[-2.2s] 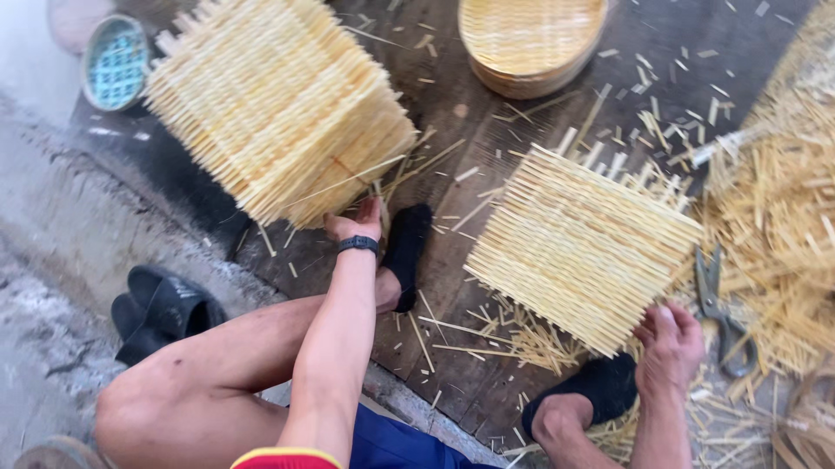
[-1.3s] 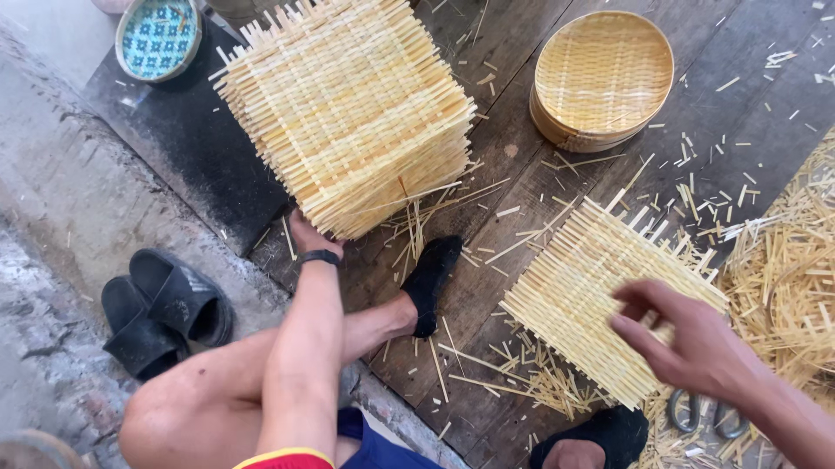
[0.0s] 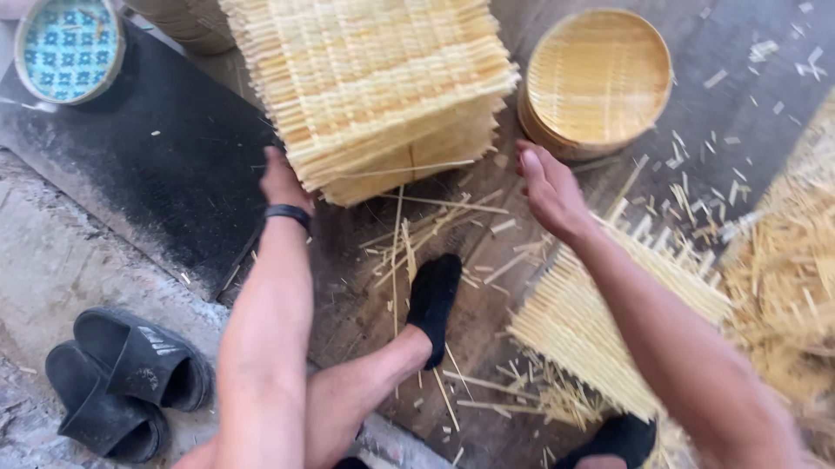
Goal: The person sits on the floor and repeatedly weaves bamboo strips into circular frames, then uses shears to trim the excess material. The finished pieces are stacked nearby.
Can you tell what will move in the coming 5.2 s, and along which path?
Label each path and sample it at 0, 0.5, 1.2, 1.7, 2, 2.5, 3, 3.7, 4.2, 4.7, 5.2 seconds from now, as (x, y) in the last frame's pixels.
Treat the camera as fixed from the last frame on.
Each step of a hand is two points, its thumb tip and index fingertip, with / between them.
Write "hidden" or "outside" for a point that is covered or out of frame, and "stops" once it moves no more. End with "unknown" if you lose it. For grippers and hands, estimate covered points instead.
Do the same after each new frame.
stack of square woven bamboo mats: (378, 85) (357, 33) stops
woven bamboo mat: (613, 317) (613, 317) (607, 268) (616, 283) stops
thin bamboo hoop: hidden hidden hidden hidden outside outside outside (689, 323) (680, 309) (624, 277) (593, 280)
left hand: (269, 155)/(290, 154) (549, 204)/(530, 169) (537, 239)/(532, 227) (516, 205)/(496, 184) (536, 196)/(524, 178) outside (789, 343)/(776, 322) (660, 236)/(640, 261) (615, 229)/(605, 256) (574, 224)/(571, 225) (539, 245)/(539, 232)
right hand: (530, 157)/(523, 146) (678, 341)/(706, 327) (641, 304)/(645, 298) (753, 330)/(758, 309) outside outside outside/(830, 359) (809, 321)/(771, 344) (808, 321)/(774, 348) (680, 308)/(688, 299) (649, 312)/(660, 306)

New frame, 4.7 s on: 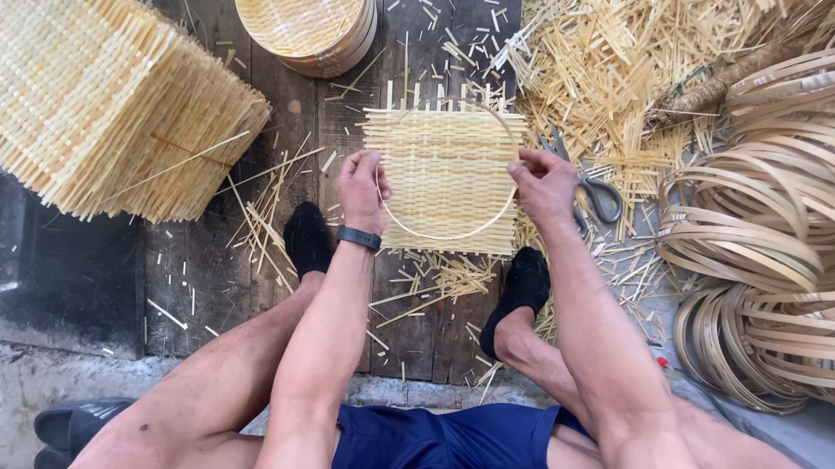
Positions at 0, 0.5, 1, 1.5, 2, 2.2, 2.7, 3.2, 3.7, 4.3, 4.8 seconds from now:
woven bamboo mat: (444, 180) (444, 180) (444, 180) (444, 180) (446, 176) (449, 173) (447, 169) (452, 176) (446, 184) (473, 153) (439, 187)
thin bamboo hoop: (446, 169) (445, 184) (446, 184) (441, 189) (445, 187) (449, 185) (447, 180) (448, 185) (445, 188) (470, 158) (437, 187)
round wooden mold with handle: hidden hidden hidden hidden hidden hidden hidden hidden hidden (473, 175) (437, 187)
left hand: (372, 152)/(372, 154) (384, 183)/(378, 172) (385, 184)/(377, 176) (384, 186)/(377, 181) (445, 131)/(447, 118) (448, 125)/(447, 119) (444, 120)/(443, 117) (448, 122)/(444, 125) (447, 112)/(441, 126) (460, 170)/(449, 146) (418, 211)/(402, 183)
right hand: (509, 166)/(516, 153) (504, 182)/(513, 171) (503, 186)/(510, 177) (502, 189)/(510, 180) (424, 242)/(412, 192) (427, 234)/(416, 190) (416, 230)/(413, 193) (425, 201)/(431, 169) (485, 126)/(482, 154) (656, 212)/(667, 223) (574, 233)/(597, 211)

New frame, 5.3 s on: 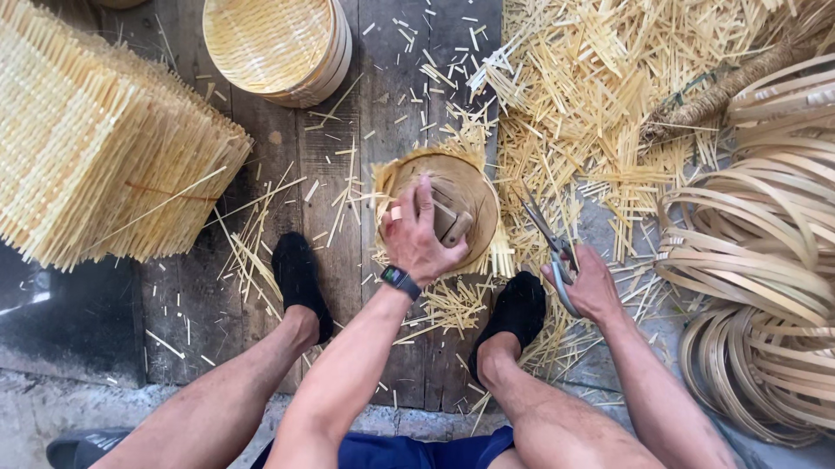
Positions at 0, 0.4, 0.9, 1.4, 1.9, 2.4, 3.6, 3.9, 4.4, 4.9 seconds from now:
woven bamboo mat: (438, 211) (441, 213) (451, 220) (450, 220) (449, 225) (449, 228) (442, 227) stops
thin bamboo hoop: (438, 211) (441, 213) (451, 220) (450, 220) (449, 225) (449, 228) (442, 227) stops
round wooden mold with handle: (441, 212) (443, 213) (454, 220) (452, 222) (451, 225) (452, 228) (444, 228) stops
large metal shears: (555, 250) (512, 217) (536, 210) (528, 204) (519, 197) (528, 205) (505, 198) (506, 196) (504, 192) (514, 198)
left hand: (456, 240)/(421, 176) (472, 232)/(423, 178) (470, 247)/(455, 182) (451, 260)/(468, 193) (453, 247)/(436, 186) (441, 254)/(461, 192) (452, 260)/(451, 190) (438, 268)/(464, 202) (450, 259)/(435, 188) (423, 264)/(460, 203)
right hand: (542, 270)/(567, 259) (524, 239)/(553, 227) (543, 216)/(561, 213) (540, 217)/(563, 208) (538, 218)/(560, 204) (543, 215)/(558, 210) (530, 214)/(554, 205) (523, 221)/(550, 199) (533, 213)/(550, 199) (537, 208)/(549, 204)

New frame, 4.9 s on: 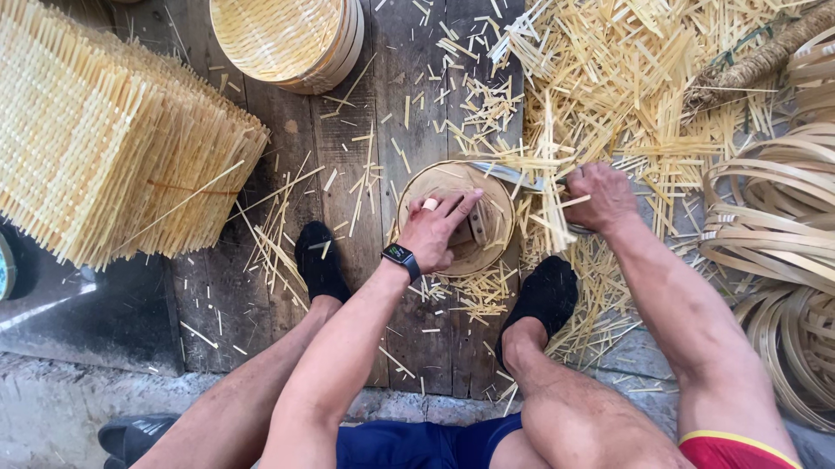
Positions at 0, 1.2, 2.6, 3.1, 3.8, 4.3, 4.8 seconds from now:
woven bamboo mat: (455, 218) (471, 227) (461, 208) (486, 190) (428, 196) (447, 155) (250, 11)
thin bamboo hoop: (455, 218) (471, 227) (461, 208) (486, 190) (428, 196) (447, 155) (250, 11)
round wooden mold with handle: (459, 219) (470, 231) (462, 208) (499, 211) (599, 197) (609, 200) (607, 199)
large metal shears: (538, 185) (626, 93) stops
left hand: (442, 254)/(479, 190) (475, 170)/(467, 168) (430, 240)/(436, 247) (467, 223)/(457, 193) (382, 169)/(377, 166) (433, 217)/(447, 199) (290, 80)/(296, 66)
right hand: (561, 189)/(574, 183) (516, 210)/(522, 211) (503, 239)/(503, 245) (504, 214)/(489, 199) (578, 216)/(641, 177) stops

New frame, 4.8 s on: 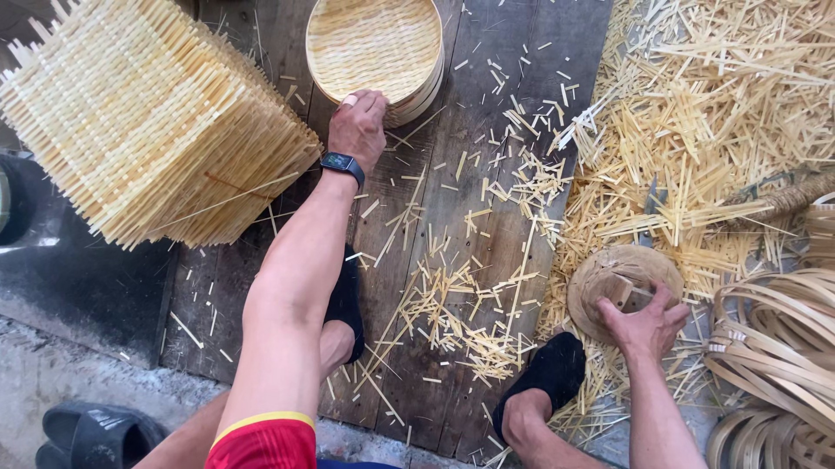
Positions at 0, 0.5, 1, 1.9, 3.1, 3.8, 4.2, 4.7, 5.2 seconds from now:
woven bamboo mat: (374, 47) (372, 43) (385, 44) (404, 58) (394, 68) stops
thin bamboo hoop: (374, 47) (372, 43) (385, 44) (404, 58) (394, 68) stops
round wooden mold with handle: (625, 293) (628, 292) (624, 297) (624, 297) (624, 297) (639, 299) (533, 276) (594, 284) (552, 295)
left hand: (376, 110)/(386, 99) (373, 112)/(382, 100) (353, 85)/(314, 71) (342, 82)/(341, 74) (379, 117)/(340, 101) (501, 350)/(521, 343) (447, 288)/(472, 287) (211, 195)/(171, 168) (188, 204)/(183, 219)
right hand: (601, 303)/(659, 281) (603, 303)/(662, 280) (620, 239)/(621, 207) (469, 32)/(469, 23) (571, 173)/(577, 148) (641, 324)/(684, 300) (589, 297)/(550, 272) (622, 330)/(624, 300) (577, 345)/(595, 299)

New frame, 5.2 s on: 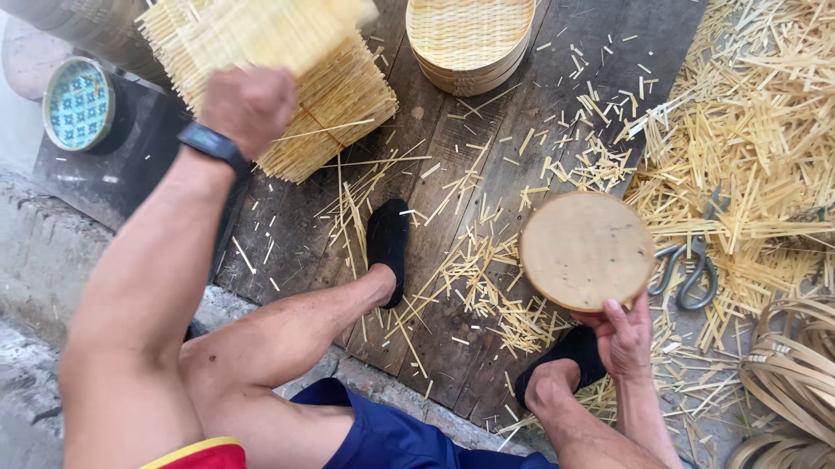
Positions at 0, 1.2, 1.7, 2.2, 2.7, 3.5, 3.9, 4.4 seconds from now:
round wooden mold with handle: (587, 251) (538, 224) hidden hidden hidden hidden hidden hidden
woven bamboo mat: (274, 26) (464, 84) (535, 218) (540, 218) (539, 214) (543, 224) stops
thin bamboo hoop: hidden hidden hidden hidden outside (677, 290) (612, 246) (567, 267)
left hand: (282, 80)/(272, 95) (373, 40)/(366, 46) (483, 198)/(471, 184) (491, 200)/(466, 170) (496, 197)/(464, 158) (626, 141)/(635, 173) (551, 163)/(552, 192) (546, 178)/(522, 197)
right hand: (603, 298)/(626, 262) (632, 263)/(618, 245) (602, 249)/(597, 246) (597, 253)/(601, 246) outside (821, 403)/(801, 369) (742, 232)/(701, 250) (651, 221)/(652, 257)

